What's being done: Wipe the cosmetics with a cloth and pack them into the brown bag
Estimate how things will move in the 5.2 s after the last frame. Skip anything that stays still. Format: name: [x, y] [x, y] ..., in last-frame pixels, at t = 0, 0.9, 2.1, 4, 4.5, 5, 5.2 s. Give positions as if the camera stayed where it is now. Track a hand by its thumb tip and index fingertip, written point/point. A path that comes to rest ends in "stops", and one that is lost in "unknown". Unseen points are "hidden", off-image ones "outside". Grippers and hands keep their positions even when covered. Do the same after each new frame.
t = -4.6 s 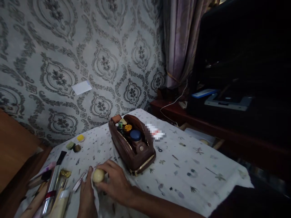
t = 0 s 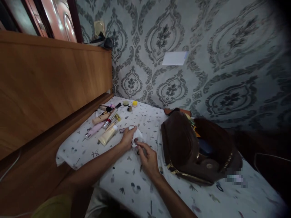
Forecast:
white cloth: [136, 137] [126, 103] [146, 144] hidden [135, 138] stops
green jar with dark green lid: [126, 103] hidden [145, 136] [129, 146] [129, 146] [127, 145] [124, 146]
left hand: [138, 125]/[135, 130] [130, 102]/[128, 100] [151, 142]/[153, 133] unknown
right hand: [139, 147]/[135, 144] [142, 143]/[138, 144] [157, 140]/[152, 136] [143, 150]/[149, 138] [151, 152]/[153, 139] [147, 152]/[149, 141] [149, 152]/[151, 141]

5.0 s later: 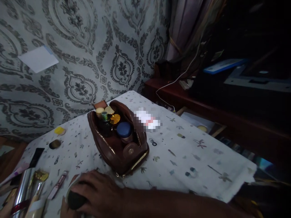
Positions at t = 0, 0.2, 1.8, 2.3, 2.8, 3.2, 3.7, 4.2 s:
white cloth: [75, 182] [74, 182] hidden [87, 193] [92, 206] [100, 207] [111, 202] [107, 209]
green jar with dark green lid: [76, 197] [77, 197] [119, 126] [103, 174] [90, 183] [111, 113] stops
right hand: [70, 214]/[69, 189] [71, 214]/[70, 188] [121, 133]/[112, 116] [110, 186]/[89, 160] [94, 191]/[85, 158] [112, 118]/[107, 108] [112, 117]/[111, 111] [112, 118]/[110, 113]

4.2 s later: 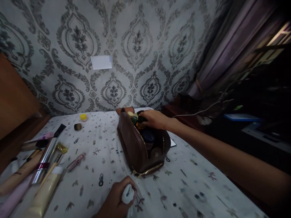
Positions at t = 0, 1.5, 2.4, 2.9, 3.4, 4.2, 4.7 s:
white cloth: [128, 194] [100, 175] [18, 176] [14, 182] [10, 189] [66, 185] outside
beige foundation tube: [20, 174] [20, 174] [32, 163] [41, 160] [50, 158] [90, 163] [90, 165]
left hand: [137, 193]/[134, 194] [104, 158]/[106, 154] [15, 183]/[11, 180] unknown
right hand: [142, 123]/[140, 118] [100, 161]/[97, 156] [101, 160]/[100, 155] [103, 161]/[99, 160] [102, 160]/[99, 160] [96, 165]/[95, 163] [96, 166]/[95, 165]

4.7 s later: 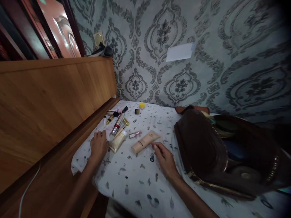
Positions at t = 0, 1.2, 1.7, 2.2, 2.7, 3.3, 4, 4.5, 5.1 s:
white cloth: [102, 130] [136, 118] [141, 110] [166, 143] [156, 147] [158, 142] [164, 149] [165, 150] [166, 152]
left hand: [104, 141]/[105, 133] [134, 121]/[137, 118] [142, 113]/[143, 112] [176, 141]/[172, 141] [161, 133]/[158, 137] [165, 142]/[163, 144] [161, 152]/[166, 147] [163, 152]/[162, 147] [167, 155]/[166, 146]

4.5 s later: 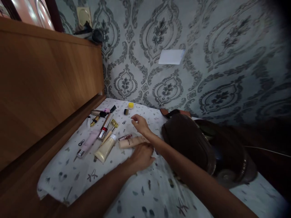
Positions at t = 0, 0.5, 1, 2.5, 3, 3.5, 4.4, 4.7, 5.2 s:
white cloth: [157, 155] [157, 156] [158, 154] hidden [149, 167] [244, 206] outside outside outside
small jar with black lid: [126, 112] [127, 112] [128, 113] [151, 150] [177, 166] [267, 156] hidden hidden hidden
right hand: [132, 121]/[130, 119] [123, 114]/[122, 109] [127, 114]/[127, 109] [145, 155]/[150, 143] [169, 174]/[177, 156] [264, 163]/[258, 145] [231, 176]/[225, 175] [231, 180]/[224, 174] [219, 173]/[204, 171]

